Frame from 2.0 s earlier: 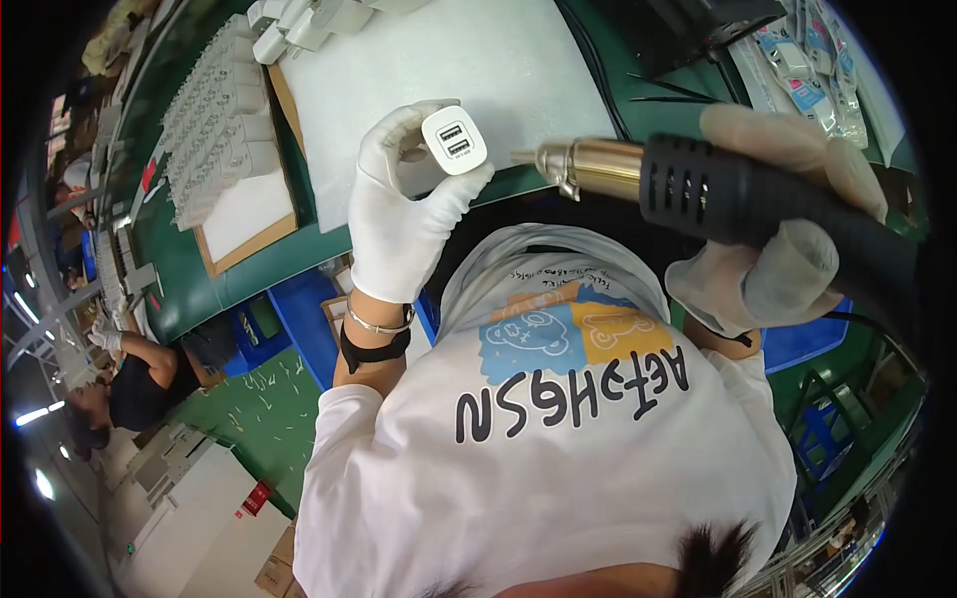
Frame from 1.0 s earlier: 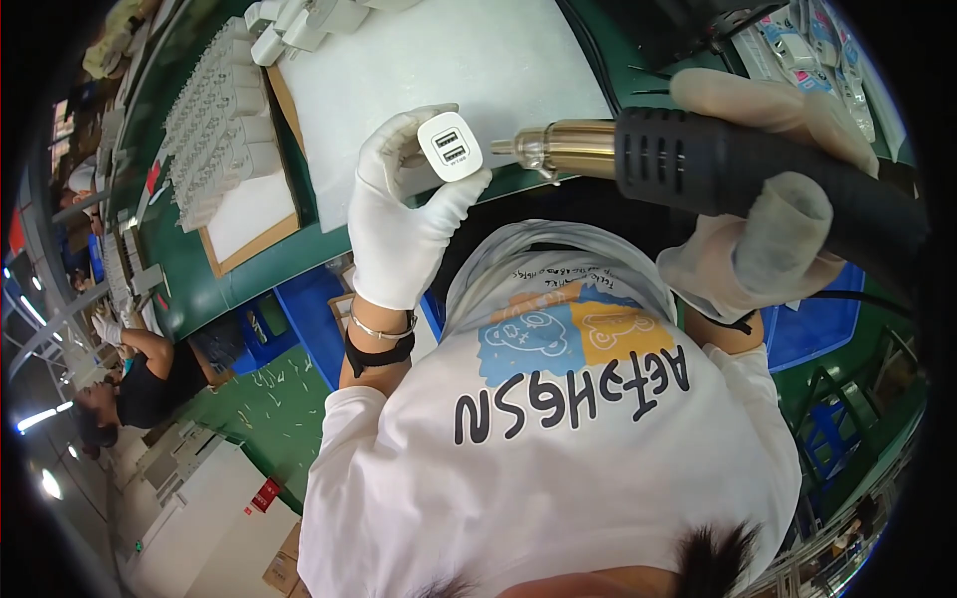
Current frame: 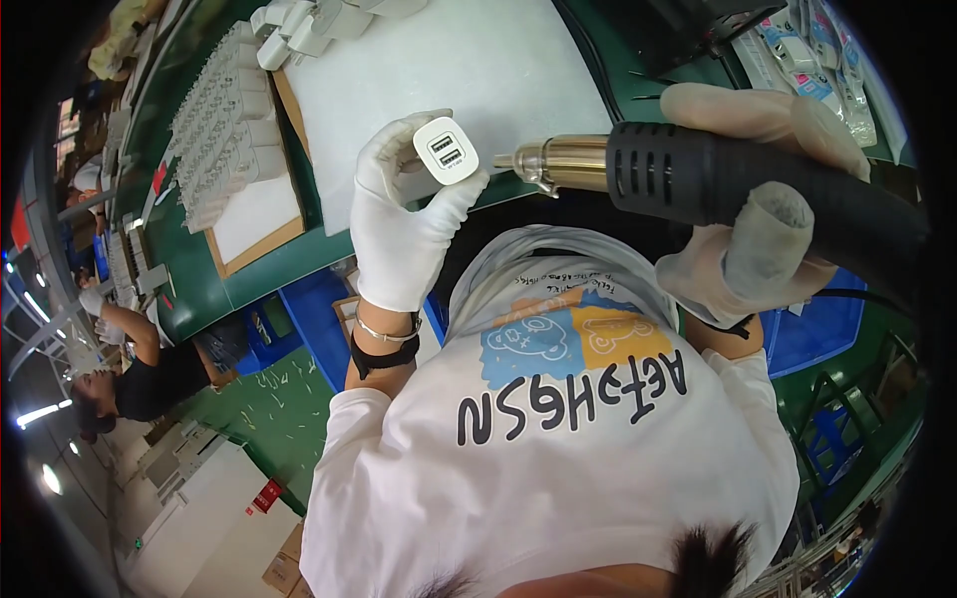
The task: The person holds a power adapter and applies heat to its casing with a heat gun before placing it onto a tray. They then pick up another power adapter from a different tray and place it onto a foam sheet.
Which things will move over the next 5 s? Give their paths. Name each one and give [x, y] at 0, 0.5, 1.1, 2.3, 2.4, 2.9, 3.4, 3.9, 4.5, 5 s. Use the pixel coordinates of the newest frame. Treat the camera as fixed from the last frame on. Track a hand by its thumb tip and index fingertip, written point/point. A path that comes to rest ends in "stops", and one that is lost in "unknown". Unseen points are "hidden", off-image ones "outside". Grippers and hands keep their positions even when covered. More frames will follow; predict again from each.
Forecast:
black heat gun with metal nozzle: [688, 175] [702, 171] [692, 184] [677, 185] [720, 170] [732, 174] [712, 178] [692, 162] [670, 167] [691, 165]
white dual-USB power adapter: [446, 151] [439, 144] [441, 145] [448, 146] [409, 160] [431, 141] [441, 145] [443, 147] stops
left hand: [483, 179]/[427, 123] [478, 170]/[414, 114] [483, 169]/[431, 107] [486, 169]/[433, 112] [482, 169]/[421, 123] [487, 167]/[442, 97] [481, 175]/[431, 104] unknown
right hand: [744, 193]/[764, 94] [710, 190]/[736, 107] [703, 214]/[706, 119] [685, 257]/[696, 107] [819, 240]/[810, 116] [817, 222]/[815, 127] [797, 210]/[805, 103] [728, 177]/[813, 92] [700, 167]/[814, 102] [717, 171]/[812, 107]

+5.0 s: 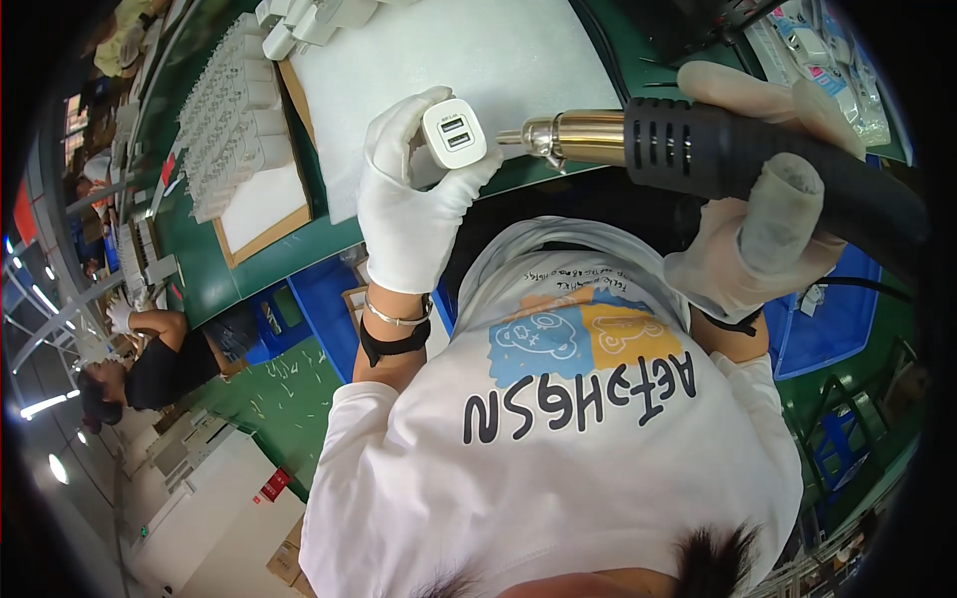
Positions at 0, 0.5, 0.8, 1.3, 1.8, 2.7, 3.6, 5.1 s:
black heat gun with metal nozzle: [700, 148] [692, 159] [692, 159] [691, 157] [687, 161] [704, 142] [779, 141] [805, 149]
white dual-USB power adapter: [453, 133] [457, 134] [458, 134] [458, 134] [460, 134] [454, 135] [489, 132] [465, 119]
left hand: [493, 165]/[440, 97] [496, 163]/[444, 101] [498, 162]/[442, 102] [497, 161]/[439, 102] [498, 164]/[440, 101] [502, 160]/[437, 106] [521, 165]/[472, 89] [501, 158]/[450, 87]
right hand: [728, 156]/[825, 86] [770, 178]/[784, 80] [796, 185]/[772, 76] [741, 168]/[774, 74] [747, 165]/[787, 69] [793, 170]/[791, 72] [851, 206]/[833, 116] [872, 256]/[838, 126]

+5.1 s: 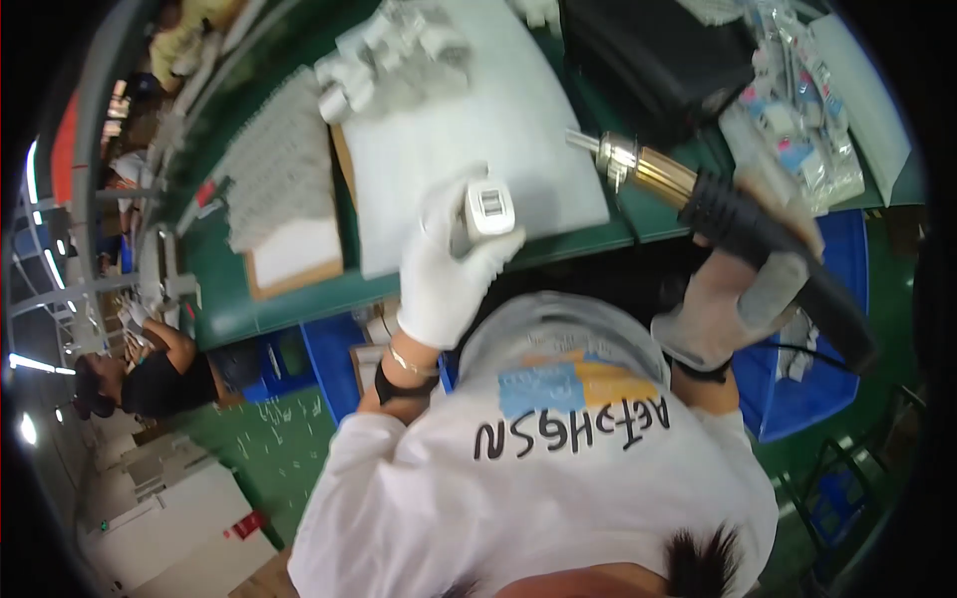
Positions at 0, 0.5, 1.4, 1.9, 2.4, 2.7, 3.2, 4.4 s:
black heat gun with metal nozzle: [733, 220] [807, 244] [868, 238] [864, 252] [842, 249] [788, 229] [725, 210] [675, 248]
right hand: [790, 285]/[768, 195] [839, 272]/[816, 204] [894, 278]/[890, 248] [890, 296]/[883, 251] [883, 313]/[877, 248] [845, 284]/[826, 209] [779, 243]/[760, 177] [740, 280]/[742, 204]

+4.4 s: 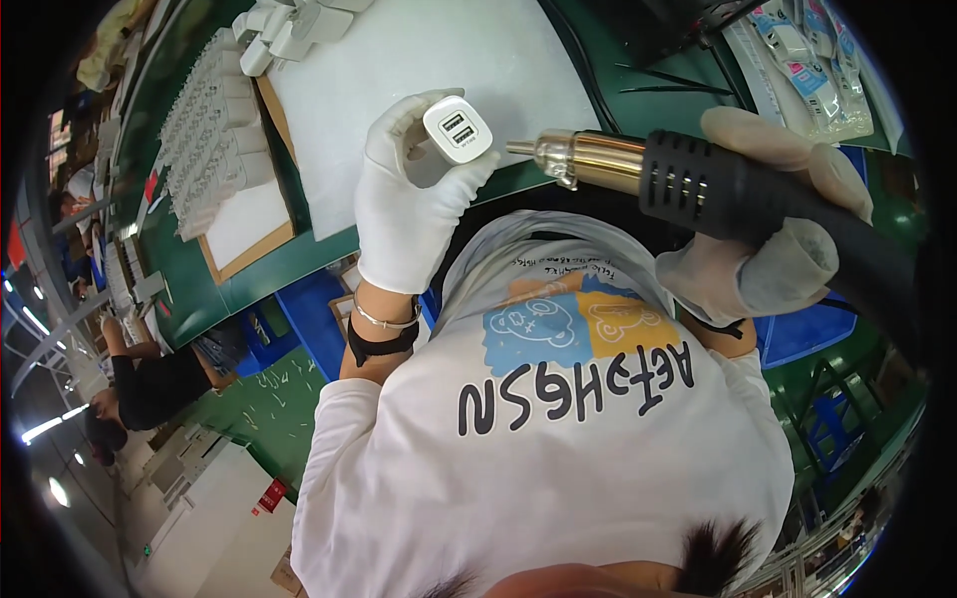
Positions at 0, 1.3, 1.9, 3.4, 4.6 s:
black heat gun with metal nozzle: [713, 190] [700, 174] [692, 171] [662, 172] [714, 149]
white dual-USB power adapter: [458, 130] [450, 127] [444, 130] [438, 133] [434, 132]
right hand: [806, 256]/[799, 141] [756, 210]/[753, 123] [778, 222]/[788, 107] [759, 213]/[763, 78] [777, 168]/[824, 119]

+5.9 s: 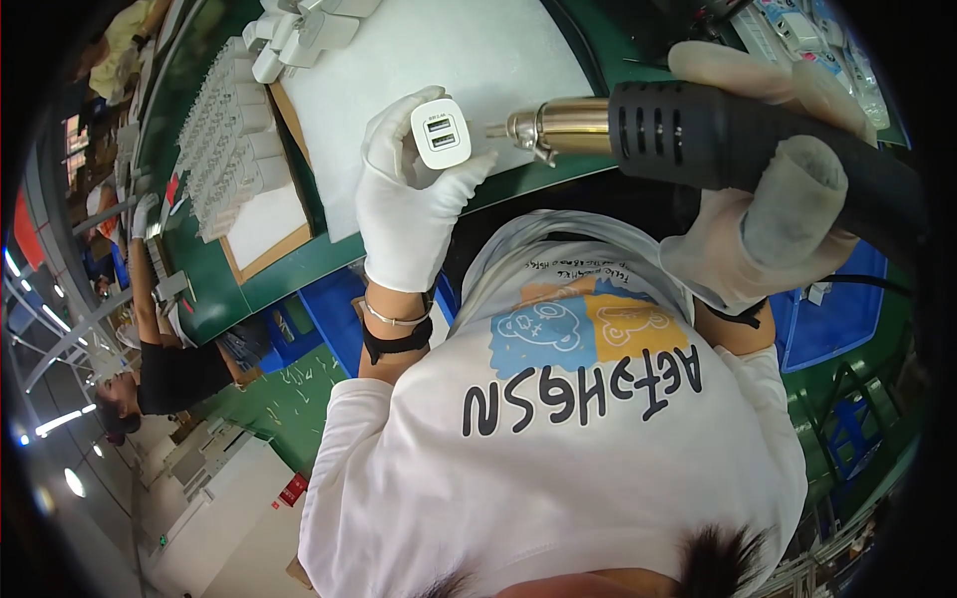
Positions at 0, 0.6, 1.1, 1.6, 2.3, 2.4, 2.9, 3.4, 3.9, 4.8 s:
black heat gun with metal nozzle: [694, 135] [673, 137] [690, 136] [698, 118] [749, 148] [755, 147] [655, 166] [686, 125] [706, 126] [740, 148]
white dual-USB power adapter: [440, 135] [436, 131] [444, 131] [441, 129] [417, 128] [407, 132] [412, 156] [254, 211] [265, 179] [265, 179]
left hand: [491, 164]/[436, 96] [494, 161]/[431, 96] [495, 160]/[436, 96] [495, 153]/[437, 93] [412, 145]/[404, 98] [426, 146]/[384, 102] [451, 177]/[374, 134] [266, 218]/[241, 201] [237, 184]/[203, 160] [374, 74]/[335, 51]
right hand: [781, 147]/[755, 59] [779, 176]/[729, 64] [764, 161]/[755, 52] [822, 153]/[781, 52] [854, 199]/[810, 88] [859, 203]/[817, 93] [816, 202]/[777, 64] [787, 157]/[766, 59] [769, 152]/[752, 75] [794, 185]/[786, 95]

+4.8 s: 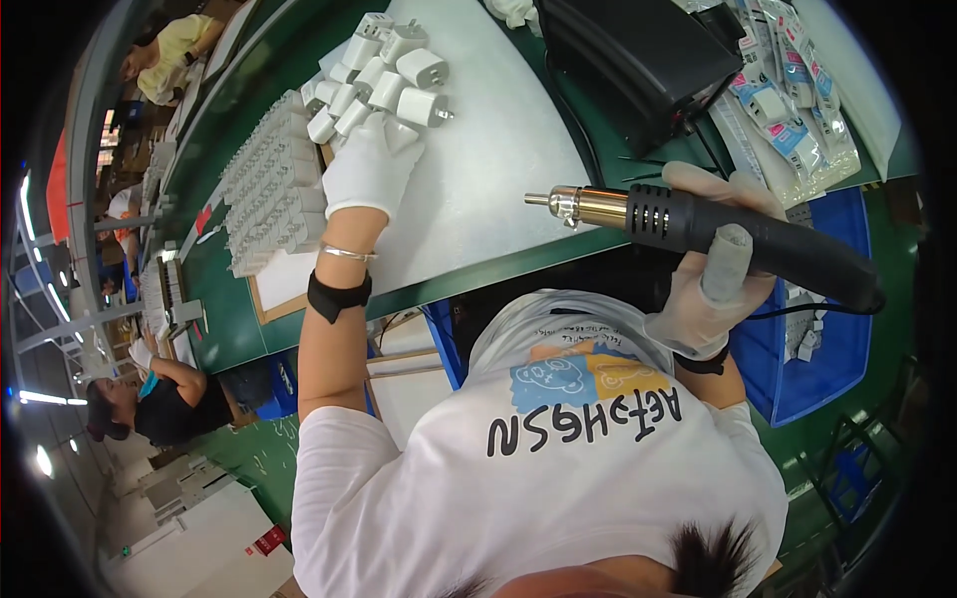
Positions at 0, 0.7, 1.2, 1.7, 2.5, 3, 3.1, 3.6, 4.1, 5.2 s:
black heat gun with metal nozzle: [692, 223] [708, 235] [660, 249] [702, 234] [661, 214] [645, 206] [645, 205] [634, 206] [633, 205] [637, 212]
white dual-USB power adapter: hidden [484, 215] [495, 219] [461, 225] [483, 216] [480, 215] [479, 214] [476, 216] stops
left hand: [415, 153]/[384, 126] [514, 243]/[479, 187] [528, 247]/[492, 193] [519, 234]/[485, 195] [501, 241]/[477, 174] [505, 245]/[479, 179] [506, 244]/[479, 178] [505, 246]/[475, 182] [503, 246]/[473, 183] [510, 238]/[467, 179]
right hand: [730, 242]/[732, 175] [781, 269]/[772, 168] [746, 276]/[750, 177] [779, 260]/[754, 173] [740, 211]/[709, 146] [709, 199]/[750, 99] [709, 196]/[745, 104] [684, 177]/[706, 118] [685, 181]/[699, 128] [654, 201]/[661, 168]

